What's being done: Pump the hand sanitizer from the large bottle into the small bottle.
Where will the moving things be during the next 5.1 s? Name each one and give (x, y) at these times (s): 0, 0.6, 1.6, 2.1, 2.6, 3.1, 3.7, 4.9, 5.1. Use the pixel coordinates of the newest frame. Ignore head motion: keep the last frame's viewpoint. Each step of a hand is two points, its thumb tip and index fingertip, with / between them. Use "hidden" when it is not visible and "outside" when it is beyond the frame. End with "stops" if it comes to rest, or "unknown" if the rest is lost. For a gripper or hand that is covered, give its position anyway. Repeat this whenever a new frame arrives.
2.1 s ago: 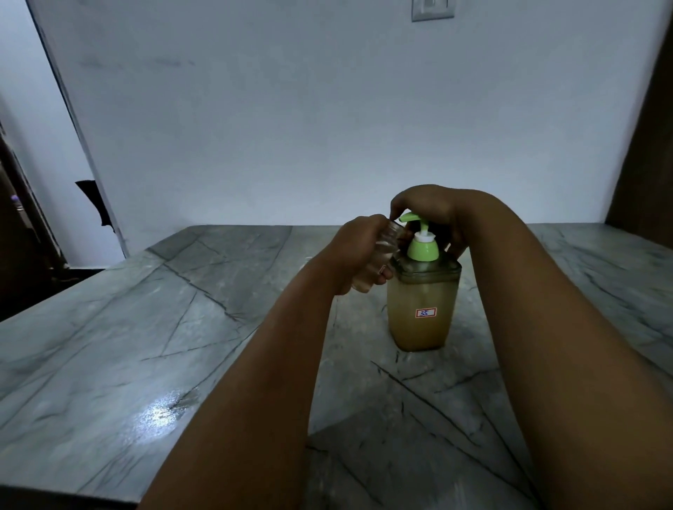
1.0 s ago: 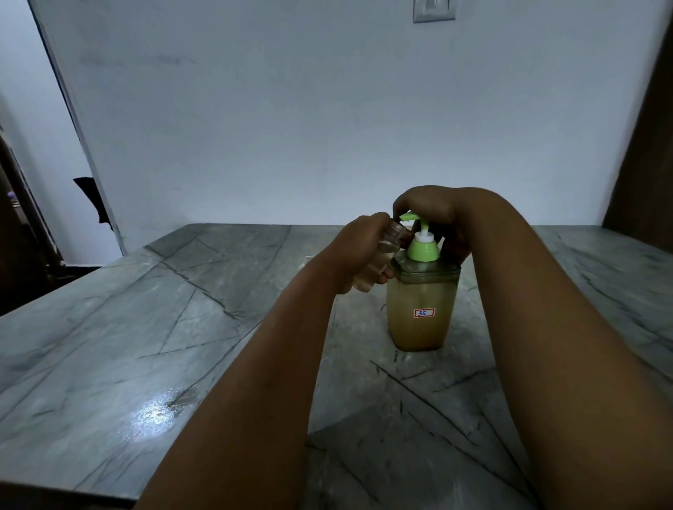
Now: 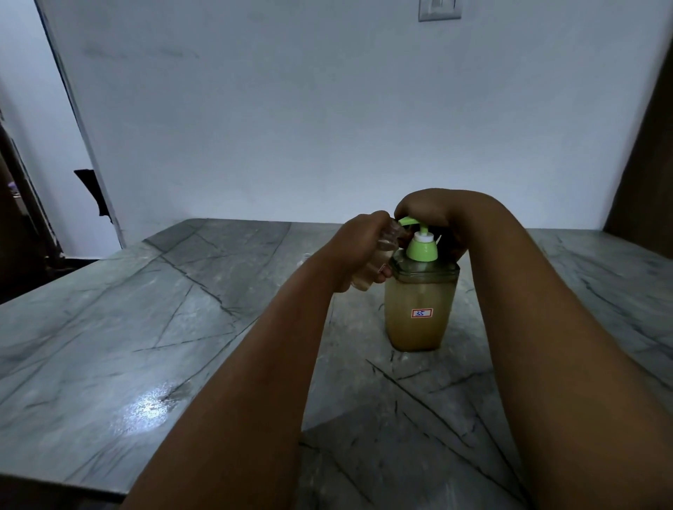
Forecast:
right hand: (405, 223)/(410, 240) (402, 216)/(412, 231) (408, 227)/(414, 240) (402, 209)/(408, 227) (410, 225)/(411, 234) (405, 223)/(415, 233) (385, 211)/(408, 240) (403, 224)/(411, 242) (392, 213)/(408, 237)

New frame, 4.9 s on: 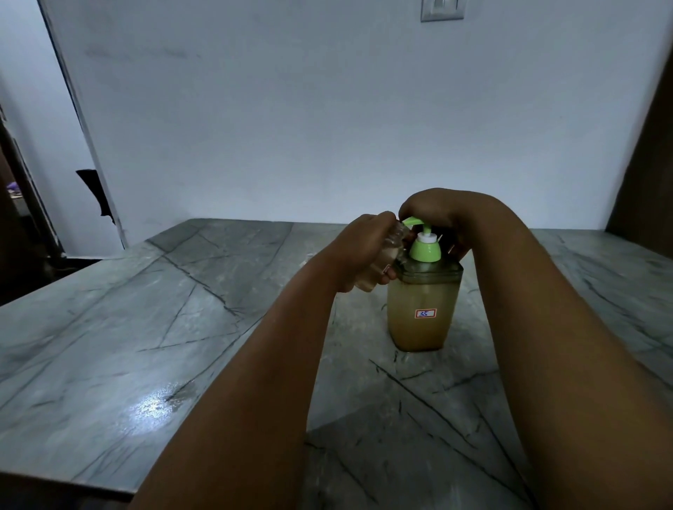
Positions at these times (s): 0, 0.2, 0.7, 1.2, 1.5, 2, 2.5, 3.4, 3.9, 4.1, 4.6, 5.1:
right hand: (407, 225)/(415, 243) (396, 214)/(412, 238) (410, 218)/(420, 232) (403, 217)/(418, 240) (413, 221)/(418, 235) (395, 214)/(414, 238) (414, 225)/(418, 237) (401, 215)/(417, 235) (411, 223)/(418, 239) (410, 219)/(417, 229) (408, 223)/(414, 241) (404, 217)/(412, 230)

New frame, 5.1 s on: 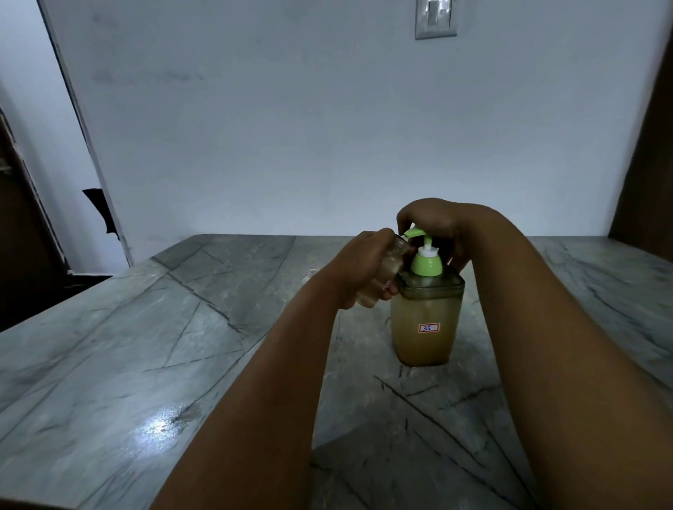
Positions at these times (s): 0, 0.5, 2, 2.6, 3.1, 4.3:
small clear bottle with yellowish liquid: (385, 271) (383, 268) (385, 271) (361, 268) (365, 284) (369, 306)
left hand: (392, 236)/(408, 256) (391, 236)/(409, 257) (392, 237)/(410, 255) (372, 218)/(380, 252) (375, 288)/(356, 270) (331, 307)/(316, 278)
right hand: (403, 232)/(411, 245) (402, 228)/(414, 247) (410, 233)/(409, 245) (408, 200)/(401, 203) (405, 205)/(398, 208) (401, 210)/(397, 213)

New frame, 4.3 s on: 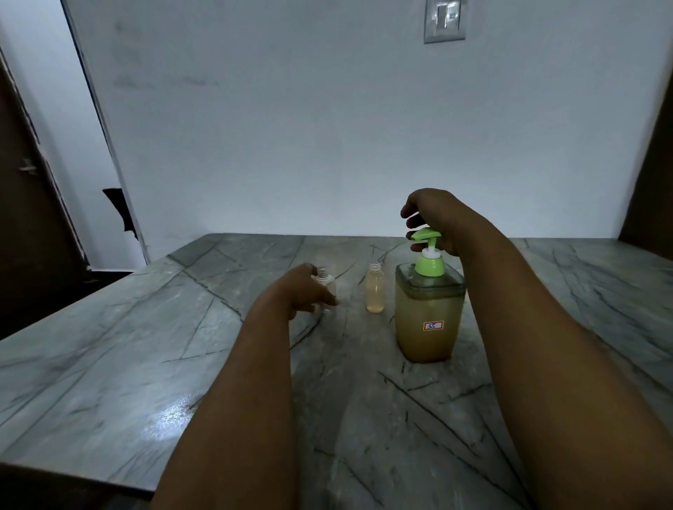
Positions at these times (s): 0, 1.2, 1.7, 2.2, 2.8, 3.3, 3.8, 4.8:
small clear bottle: (324, 290) (385, 276) (384, 277) (383, 276) stops
left hand: (338, 305)/(324, 277) (412, 262)/(417, 265) (407, 260)/(413, 270) stops
right hand: (406, 213)/(402, 216) (407, 228)/(410, 250) (411, 237)/(416, 244) (406, 237)/(409, 251) (420, 239)/(417, 243) (408, 237)/(412, 249) (414, 242)/(417, 249) (374, 208)/(405, 216)

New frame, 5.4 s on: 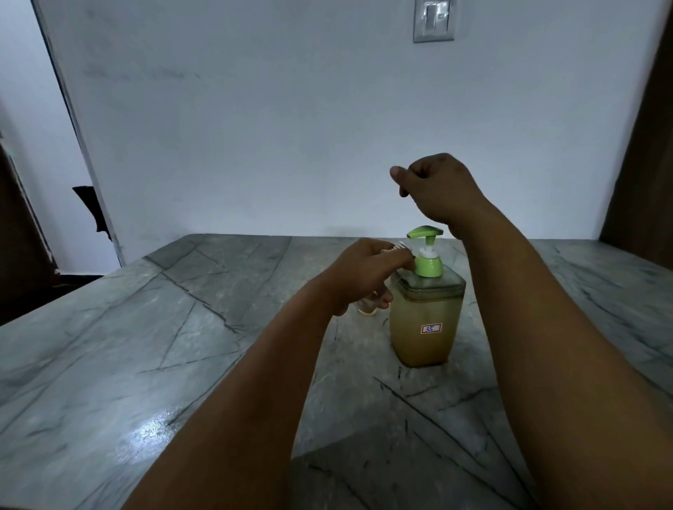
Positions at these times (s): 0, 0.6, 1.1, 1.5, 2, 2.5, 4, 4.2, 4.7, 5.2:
right hand: (393, 166)/(401, 198) (390, 226)/(393, 237) (389, 216)/(393, 226) (390, 227)/(395, 237) (403, 227)/(402, 243) (395, 232)/(403, 243) (393, 223)/(393, 236) (393, 221)/(398, 235) (394, 238)/(399, 247) (401, 238)/(406, 245)

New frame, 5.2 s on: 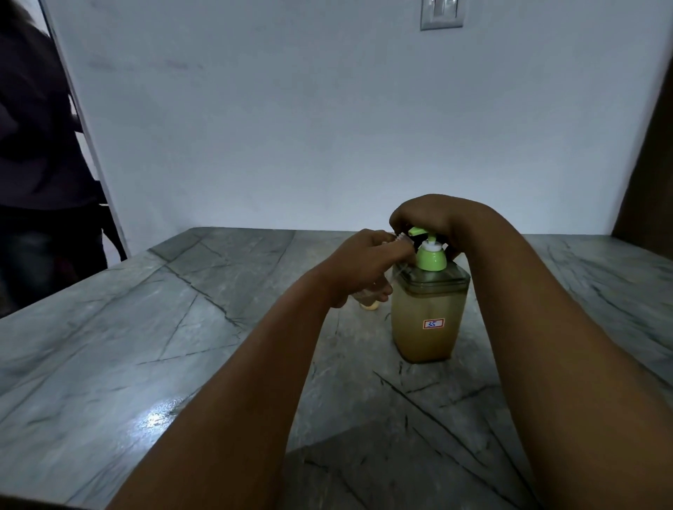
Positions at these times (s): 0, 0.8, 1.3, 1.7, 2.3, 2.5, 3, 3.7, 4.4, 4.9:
right hand: (403, 231)/(408, 238) (406, 229)/(412, 235) (406, 206)/(394, 230) (393, 204)/(399, 219) (397, 191)/(408, 209) (395, 202)/(414, 213) (396, 193)/(413, 207) (396, 202)/(414, 211) (402, 199)/(411, 211) (409, 228)/(416, 234)

